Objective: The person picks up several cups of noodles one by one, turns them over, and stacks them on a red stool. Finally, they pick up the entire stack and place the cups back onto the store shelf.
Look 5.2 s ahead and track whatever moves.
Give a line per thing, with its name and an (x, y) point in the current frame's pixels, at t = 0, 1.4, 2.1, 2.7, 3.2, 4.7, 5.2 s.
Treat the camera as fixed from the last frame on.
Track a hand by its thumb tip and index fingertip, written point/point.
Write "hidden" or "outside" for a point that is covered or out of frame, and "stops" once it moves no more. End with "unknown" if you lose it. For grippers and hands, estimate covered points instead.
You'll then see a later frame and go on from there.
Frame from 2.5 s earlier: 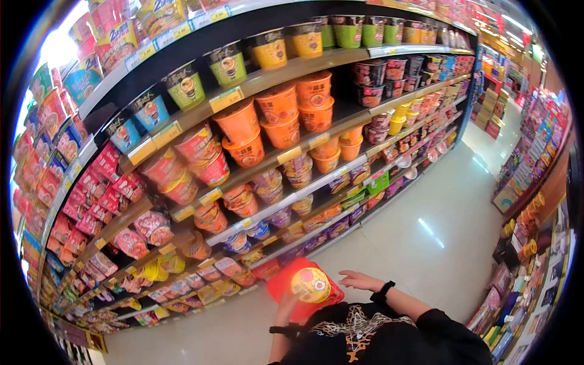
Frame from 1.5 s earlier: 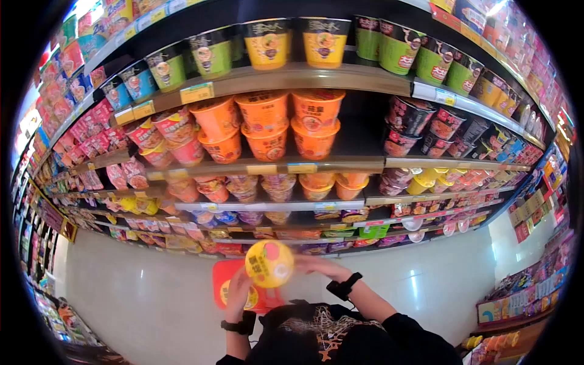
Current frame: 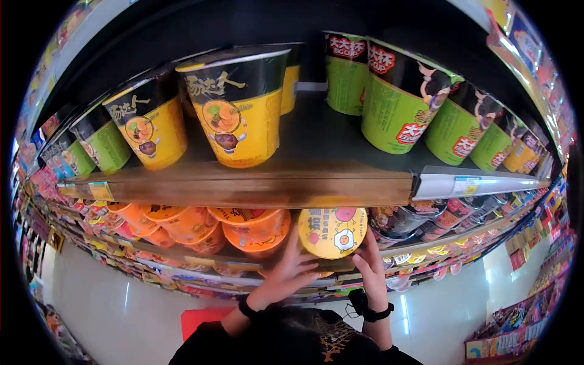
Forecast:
yellow noodle cup: (332, 232) (328, 212) stops
yellow noodle cup: (199, 353) (199, 353) (199, 353) (196, 355) (196, 355) (337, 273) (335, 221)
left hand: (316, 275)/(298, 224) outside outside (190, 364)/(193, 361) outside/(190, 360) (315, 319)/(294, 277) (335, 270)/(297, 228)
right hand: (352, 258)/(365, 225) (302, 329)/(291, 329) (195, 363)/(192, 361) (203, 355)/(205, 348) (200, 351)/(201, 346) (363, 319)/(375, 266) (358, 276)/(369, 225)

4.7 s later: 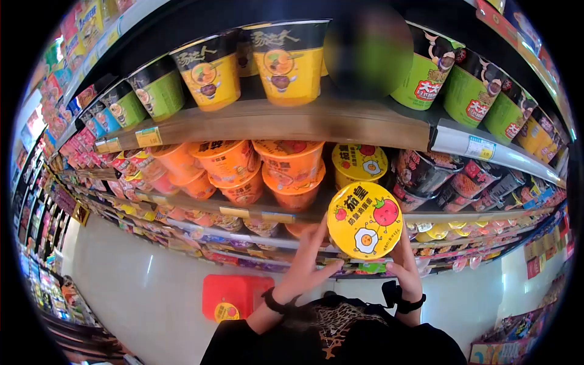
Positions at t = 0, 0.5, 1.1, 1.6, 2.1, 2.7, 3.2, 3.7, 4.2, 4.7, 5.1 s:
yellow noodle cup: (364, 221) (365, 175) (360, 176) (359, 176) (355, 189) stops
yellow noodle cup: (227, 313) (227, 313) (227, 313) (227, 313) (227, 313) (227, 313) (227, 313) (221, 316) (218, 316) (223, 324) (194, 317)
left hand: (341, 263)/(325, 216) (362, 218)/(331, 175) (360, 211)/(329, 173) (361, 216)/(331, 176) (343, 241)/(332, 204) (207, 323)/(200, 314) (213, 337)/(215, 335) (217, 329)/(220, 328) (216, 321)/(214, 318) (214, 338)/(216, 331) (186, 345)/(173, 328)
right hand: (385, 266)/(399, 218) (382, 226)/(395, 180) (372, 221)/(389, 181) (373, 216)/(388, 179) (376, 224)/(392, 199) (246, 282)/(240, 281) (226, 310)/(224, 307) (217, 317)/(218, 306) (207, 314)/(209, 309) (225, 318)/(224, 318) (214, 318)/(204, 307)

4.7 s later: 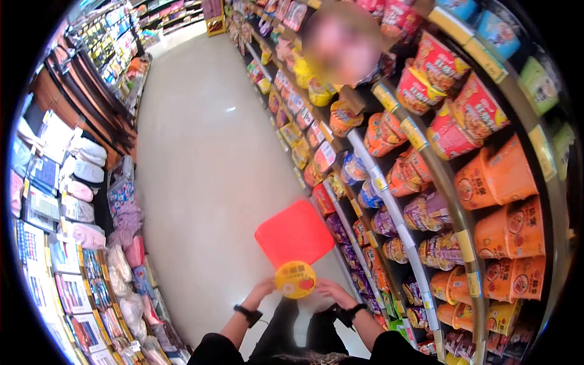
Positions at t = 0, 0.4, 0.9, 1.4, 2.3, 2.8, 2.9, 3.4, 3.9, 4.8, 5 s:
yellow noodle cup: (296, 279) (326, 289) (439, 334) (492, 352) (522, 321) stops
orange noodle cup: (527, 278) (527, 278) (527, 278) (527, 278) (527, 278) (527, 278) (527, 278) (526, 283) (517, 291) (339, 318) (304, 301)
left hand: (274, 286)/(278, 276) (287, 316)/(294, 287) outside/(441, 324) outside/(507, 335) (513, 334)/(531, 307) (521, 298)/(533, 277) (523, 296)/(536, 267) (516, 297)/(536, 264) (490, 339)/(517, 295) outside/(269, 349) outside/(239, 323)
right hand: (319, 288)/(311, 281) (367, 323)/(365, 300) outside/(463, 346) outside (502, 363)/(518, 340) (506, 357)/(519, 335) (506, 348)/(524, 321) (508, 328)/(528, 306) (492, 347)/(513, 316) (374, 356)/(396, 309) (351, 334)/(365, 294)

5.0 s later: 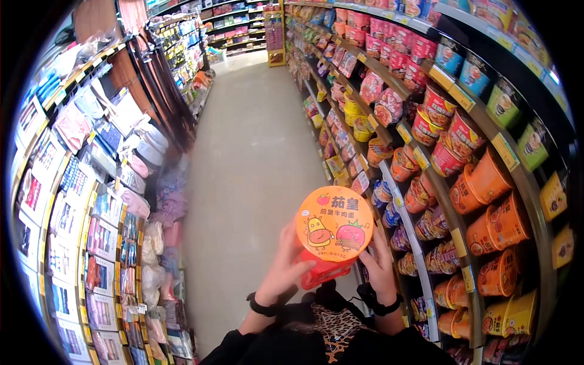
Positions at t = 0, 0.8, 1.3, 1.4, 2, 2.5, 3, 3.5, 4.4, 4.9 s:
orange noodle cup: (334, 224) (321, 231) (318, 236) stops
orange noodle cup: (498, 275) (498, 275) (498, 275) (498, 275) (498, 275) (498, 275) (498, 275) (498, 275) (496, 286) (447, 290)
left hand: (309, 265)/(298, 214) (309, 233)/(311, 233) (311, 231)/(307, 234) (312, 228)/(307, 231) (299, 224)/(295, 217) (307, 244)/(307, 224) (399, 269)/(409, 249) (482, 286)/(495, 266) (474, 299)/(493, 266) (424, 312)/(448, 280)
right hand: (360, 252)/(370, 223) (335, 227)/(330, 226) (331, 235)/(329, 235) (331, 233)/(329, 234) (350, 227)/(346, 228) (386, 248)/(382, 242) (448, 302)/(449, 294) (489, 313)/(504, 303) (489, 316)/(500, 304) (460, 315)/(462, 295)

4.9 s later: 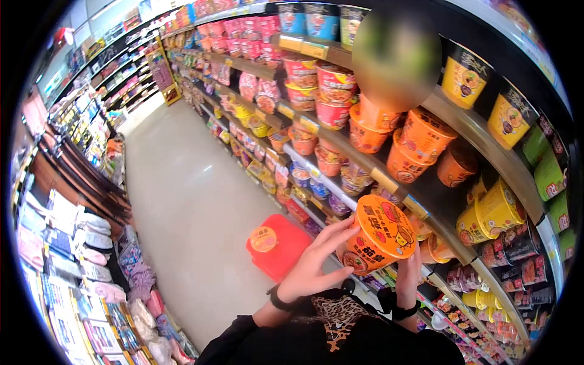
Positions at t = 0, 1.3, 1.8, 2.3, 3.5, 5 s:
orange noodle cup: (380, 234) (264, 221) (266, 226) (258, 231) stops
left hand: (352, 270)/(358, 228) (256, 257)/(231, 219) (255, 227)/(255, 221) (253, 236)/(241, 240) (216, 268)/(210, 259) (387, 206)/(390, 188)
right hand: (412, 251)/(406, 230) (291, 237)/(292, 205) (280, 219)/(278, 216) (269, 227)/(266, 224) (287, 242)/(284, 239) (447, 218)/(442, 204)

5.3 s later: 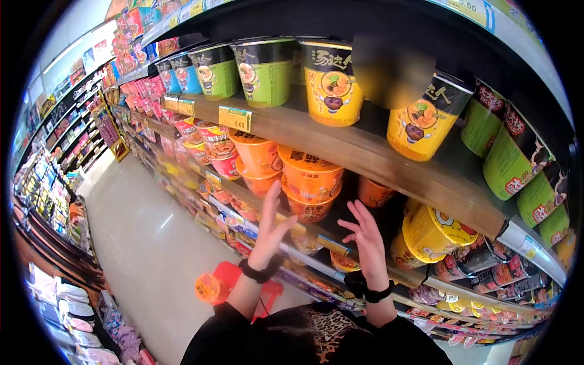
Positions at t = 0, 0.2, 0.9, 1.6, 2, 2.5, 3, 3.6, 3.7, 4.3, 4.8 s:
orange noodle cup: (311, 175) (311, 176) (267, 218) (141, 292) (139, 289) (163, 270) (191, 282) stops
left hand: (296, 218)/(279, 182) (299, 205)/(281, 167) (265, 270)/(243, 232) (140, 335)/(131, 301) (134, 319)/(134, 296) (162, 288)/(153, 275) (190, 288)/(190, 285) (199, 292)/(201, 293) (200, 293)/(202, 292) (184, 299)/(183, 296) (169, 327)/(166, 321)
right hand: (358, 231)/(358, 202) (348, 219)/(352, 188) (298, 273)/(307, 228) (179, 328)/(172, 291) (169, 314)/(166, 278) (181, 268)/(180, 259) (201, 279)/(200, 274) (200, 280)/(204, 281) (200, 279)/(205, 282) (213, 272)/(218, 272) (230, 280)/(230, 274)

